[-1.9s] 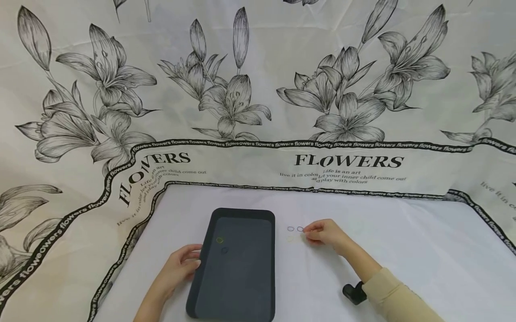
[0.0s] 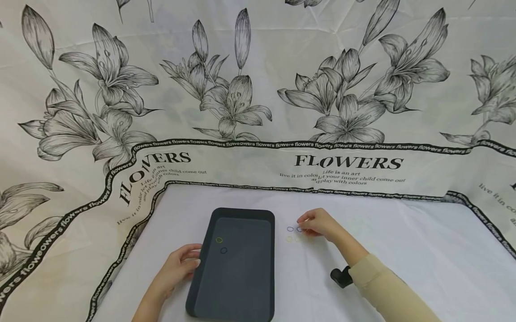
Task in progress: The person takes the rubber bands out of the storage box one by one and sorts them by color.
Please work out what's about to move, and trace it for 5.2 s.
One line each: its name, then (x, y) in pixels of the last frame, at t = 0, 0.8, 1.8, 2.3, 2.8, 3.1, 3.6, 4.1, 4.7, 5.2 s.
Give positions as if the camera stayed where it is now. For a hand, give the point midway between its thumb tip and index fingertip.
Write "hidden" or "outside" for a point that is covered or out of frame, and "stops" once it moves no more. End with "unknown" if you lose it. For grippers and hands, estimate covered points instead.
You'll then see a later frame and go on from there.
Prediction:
blue rubber band: (224, 250) (224, 250) (224, 250) (224, 250) (223, 251) (223, 252) (223, 251) (225, 244) (234, 233) (247, 225)
right hand: (306, 224) (274, 214) (236, 233) (233, 244) (230, 248) (231, 250) (232, 252) (235, 244) (243, 232) (256, 223)

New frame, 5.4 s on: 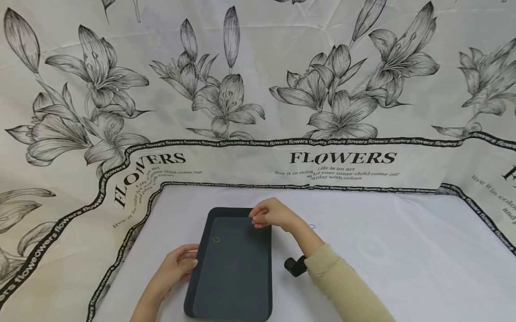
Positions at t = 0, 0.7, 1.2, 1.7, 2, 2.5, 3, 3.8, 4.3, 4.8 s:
blue rubber band: (250, 221) (270, 217) (284, 214) (298, 216) (308, 218) (317, 219) (320, 227) stops
right hand: (261, 218) (280, 214) (292, 212) (307, 214) (316, 215) (326, 218) (329, 225) (327, 226) (324, 222) (308, 214)

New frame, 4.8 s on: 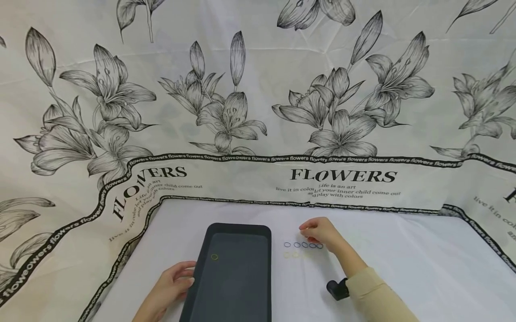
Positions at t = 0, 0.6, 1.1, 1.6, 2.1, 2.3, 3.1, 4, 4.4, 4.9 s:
yellow rubber band: (215, 257) (215, 257) (215, 257) (215, 257) (215, 257) (214, 257) (213, 259) (216, 249) (218, 248) (224, 247)
right hand: (309, 231) (270, 233) (250, 240) (235, 248) (227, 255) (224, 256) (225, 259) (226, 250) (229, 247) (233, 244)

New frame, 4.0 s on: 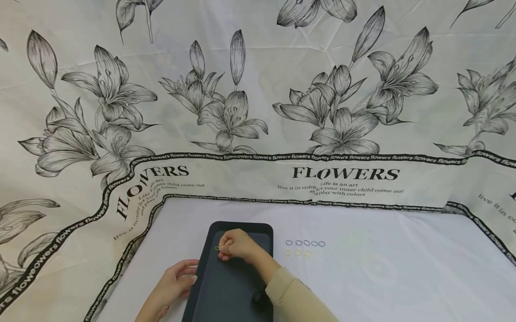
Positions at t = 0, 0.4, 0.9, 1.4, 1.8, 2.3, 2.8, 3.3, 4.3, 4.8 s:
yellow rubber band: (218, 248) (221, 246) (226, 245) (233, 244) (240, 241) (254, 239) (263, 239) (278, 241) (308, 248) (315, 252)
right hand: (228, 248) (231, 245) (235, 243) (242, 240) (249, 237) (264, 236) (273, 236) (287, 239) (317, 247) (324, 250)

